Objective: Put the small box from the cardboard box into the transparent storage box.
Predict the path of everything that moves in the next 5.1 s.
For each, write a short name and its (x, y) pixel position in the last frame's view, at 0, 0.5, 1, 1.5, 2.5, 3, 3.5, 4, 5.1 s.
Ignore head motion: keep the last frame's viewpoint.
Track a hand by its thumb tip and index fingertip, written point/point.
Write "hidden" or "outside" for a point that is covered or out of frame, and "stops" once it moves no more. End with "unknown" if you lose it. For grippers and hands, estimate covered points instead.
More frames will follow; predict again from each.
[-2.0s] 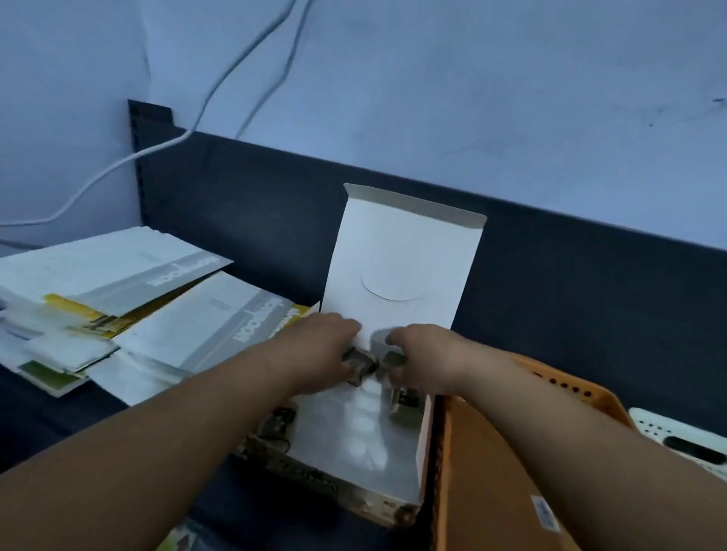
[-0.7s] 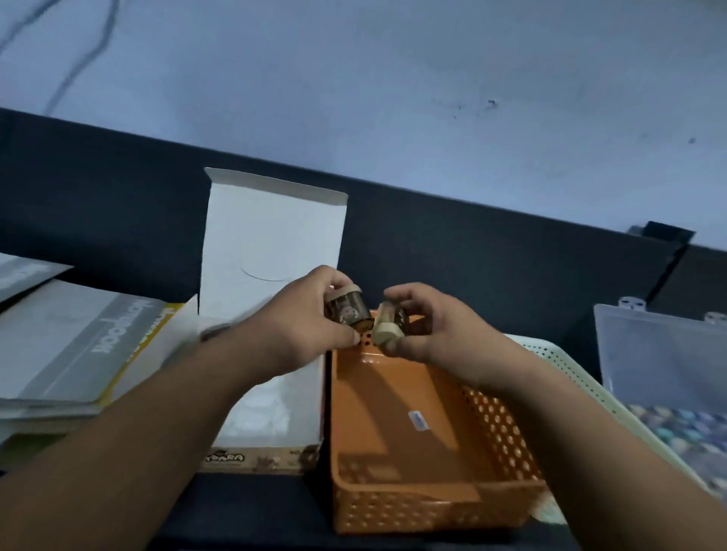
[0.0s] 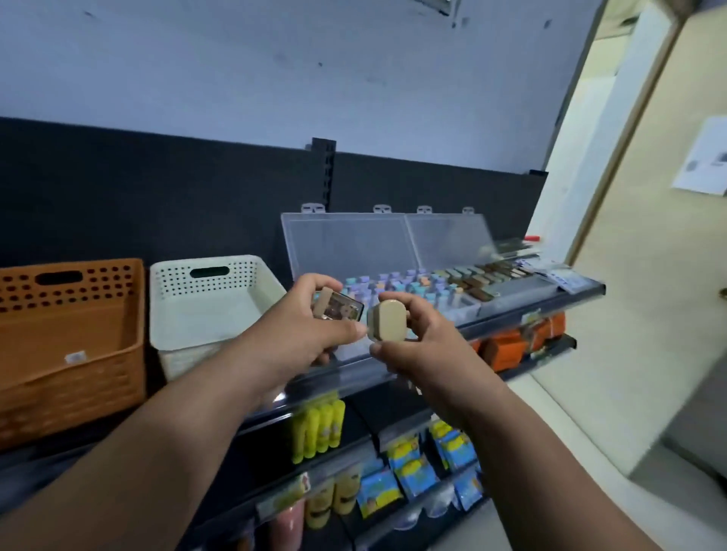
small clear box with tan lid: (338, 307) (490, 316) (516, 273) (508, 261) (503, 290) hidden hidden hidden hidden
small clear box with beige lid: (389, 322) (520, 322) (548, 283) (528, 265) (514, 286) hidden hidden hidden hidden
left hand: (362, 329)/(350, 291) (493, 315)/(485, 297) (521, 274)/(513, 256) (517, 270)/(513, 252) (511, 290)/(497, 277) (491, 268)/(471, 235) (396, 304)/(353, 259) (180, 386)/(50, 330) outside
right hand: (367, 348)/(370, 299) (510, 325)/(509, 313) (542, 280)/(548, 267) (527, 267)/(526, 252) (518, 294)/(500, 275) (497, 269)/(483, 246) (406, 300)/(382, 259) (213, 356)/(166, 290) outside

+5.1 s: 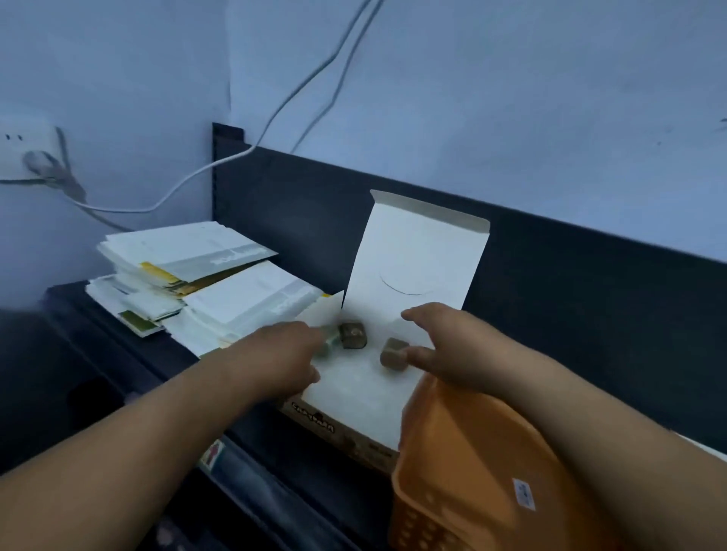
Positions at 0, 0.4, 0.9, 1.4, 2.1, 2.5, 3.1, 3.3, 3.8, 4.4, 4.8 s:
small clear box with beige lid: hidden hidden (341, 347) (424, 329) hidden hidden hidden hidden hidden hidden hidden
small clear box with tan lid: (394, 354) (386, 354) (419, 348) (471, 338) hidden hidden hidden hidden hidden hidden hidden
left hand: (322, 367)/(332, 335) (307, 369)/(330, 362) (341, 361)/(358, 334) (434, 356)/(446, 315) unknown
right hand: (397, 348)/(398, 304) (374, 361)/(383, 352) (375, 362)/(368, 341) (462, 354)/(463, 319) unknown

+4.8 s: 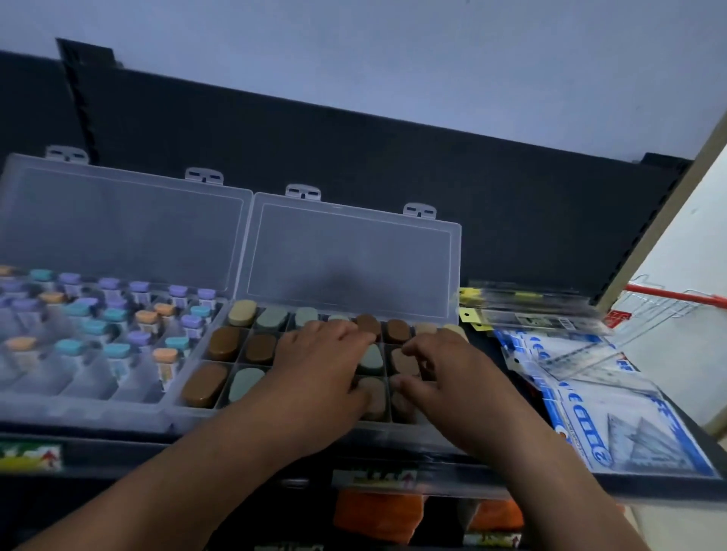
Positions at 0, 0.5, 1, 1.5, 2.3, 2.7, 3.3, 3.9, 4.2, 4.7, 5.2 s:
left hand: (380, 374)/(385, 314) (215, 346)/(195, 259) outside unknown
right hand: (386, 372)/(392, 347) (243, 355)/(269, 281) outside outside outside outside outside outside outside outside outside

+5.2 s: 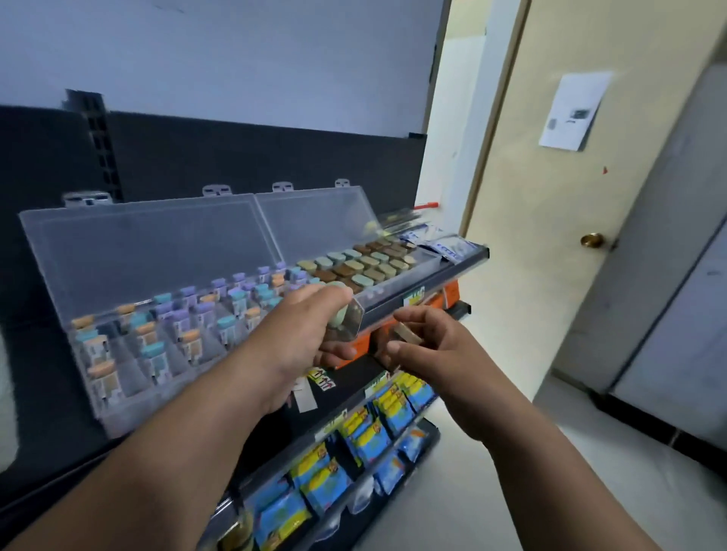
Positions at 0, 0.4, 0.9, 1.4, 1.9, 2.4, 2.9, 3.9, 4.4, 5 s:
small clear box with mint green lid: (344, 311) (414, 269) (423, 243) (418, 248) (419, 259) stops
small clear box with brown lid: (400, 340) (443, 274) (453, 242) (434, 244) (433, 251) hidden hidden (433, 250) stops
left hand: (348, 289)/(355, 302) (402, 252)/(419, 246) (434, 240)/(429, 226) (436, 241)/(426, 226) (438, 248)/(426, 234) (423, 258)/(420, 244) (428, 267)/(417, 240) (384, 307)/(369, 287) (402, 296)/(382, 289) (344, 264)/(339, 267)
right hand: (386, 348)/(390, 317) (434, 284)/(437, 258) (452, 244)/(452, 228) (436, 254)/(430, 237) (436, 262)/(427, 245) (440, 258)/(421, 254) (440, 262)/(420, 263) (410, 292)/(394, 286) (403, 282)/(385, 272) (355, 258)/(352, 261)

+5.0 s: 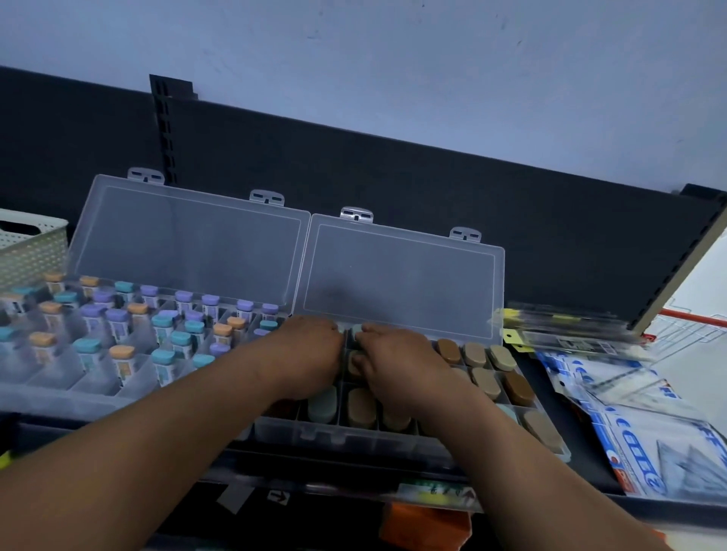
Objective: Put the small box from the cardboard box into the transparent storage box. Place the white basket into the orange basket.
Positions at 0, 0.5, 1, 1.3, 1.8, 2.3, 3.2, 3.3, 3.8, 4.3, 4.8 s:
left hand: (335, 353)/(333, 353) (346, 358)/(346, 349) (354, 348)/(363, 318) (396, 361)/(398, 348) (398, 358)/(398, 339) (290, 333)/(286, 284) (44, 350)/(61, 293) (44, 356)/(57, 295) outside outside outside
right hand: (357, 353)/(364, 355) (359, 362)/(357, 357) (393, 360)/(401, 348) (403, 360)/(407, 341) (405, 361)/(409, 336) (328, 347)/(343, 307) (145, 369)/(157, 320) (151, 376)/(165, 324) (96, 417)/(112, 347) outside outside

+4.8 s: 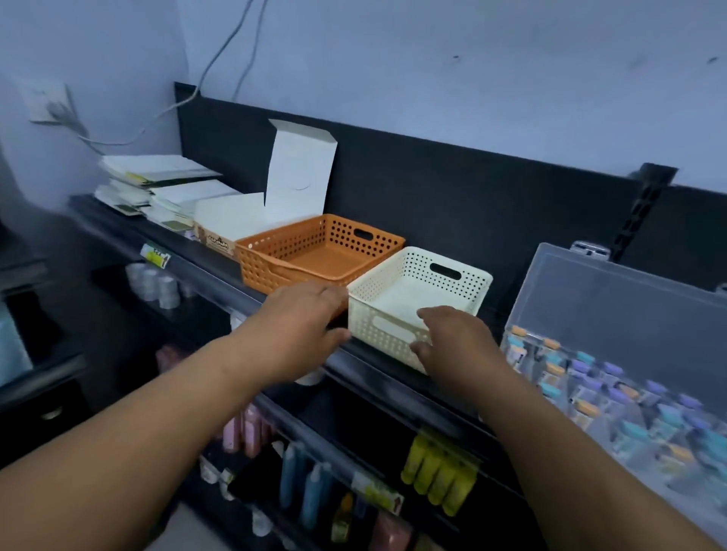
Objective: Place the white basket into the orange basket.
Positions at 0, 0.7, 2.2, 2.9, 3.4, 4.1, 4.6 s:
white perforated basket: (417, 304) (423, 243) (346, 262) (352, 263) (354, 265) (359, 270) (374, 271)
orange perforated basket: (318, 257) (314, 265) (339, 273) (344, 274) (342, 279) (349, 275) (367, 279)
left hand: (355, 328)/(356, 284) (306, 283)/(315, 237) (271, 260)/(285, 253) (276, 260)/(289, 256) (264, 275)/(275, 259) (319, 288)/(320, 283) (293, 256)/(312, 256)
right hand: (409, 339)/(419, 316) (425, 265)/(436, 266) (332, 293)/(323, 291) (332, 297)/(323, 296) (293, 270)/(300, 262) (351, 294)/(366, 287) (366, 291)/(367, 286)

